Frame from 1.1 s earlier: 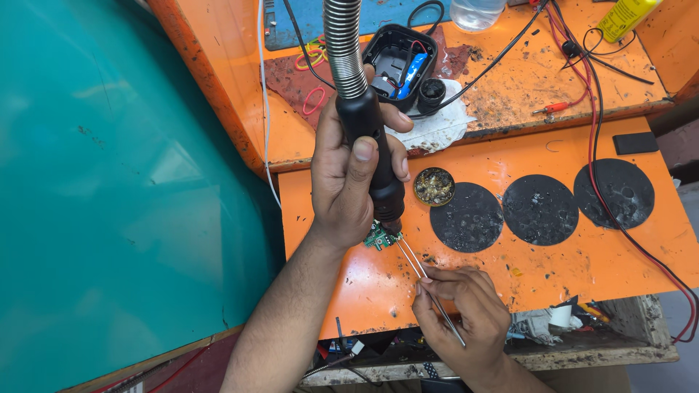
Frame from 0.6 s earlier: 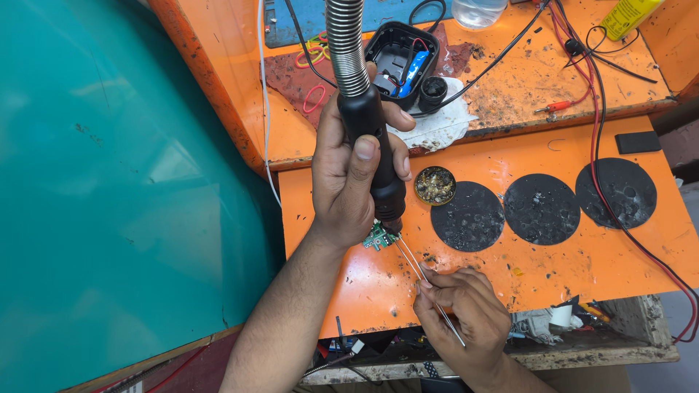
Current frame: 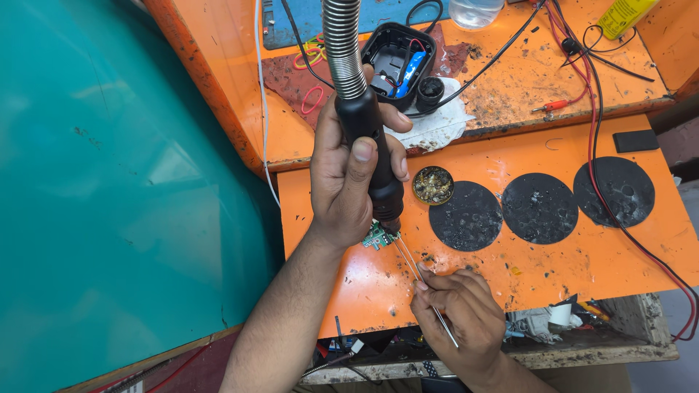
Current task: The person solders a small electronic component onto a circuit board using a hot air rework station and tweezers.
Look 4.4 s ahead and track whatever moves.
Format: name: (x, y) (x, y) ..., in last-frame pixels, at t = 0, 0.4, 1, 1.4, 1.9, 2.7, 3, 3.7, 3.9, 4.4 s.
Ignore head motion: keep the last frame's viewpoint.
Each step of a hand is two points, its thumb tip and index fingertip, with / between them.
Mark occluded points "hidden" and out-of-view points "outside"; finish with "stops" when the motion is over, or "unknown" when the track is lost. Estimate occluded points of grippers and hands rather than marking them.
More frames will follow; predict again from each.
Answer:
metal tweezers: (426, 291) (428, 292) (430, 293) (430, 293) (430, 292) (426, 293) (427, 294) (427, 296) (428, 297) (455, 294)
right hand: (415, 288)/(427, 295) (417, 289)/(430, 296) (418, 288)/(431, 295) (418, 288)/(432, 295) (419, 286)/(431, 294) (416, 290)/(428, 295) (417, 291)/(428, 297) (416, 291)/(427, 298) (418, 293)/(429, 298) (445, 290)/(456, 290)

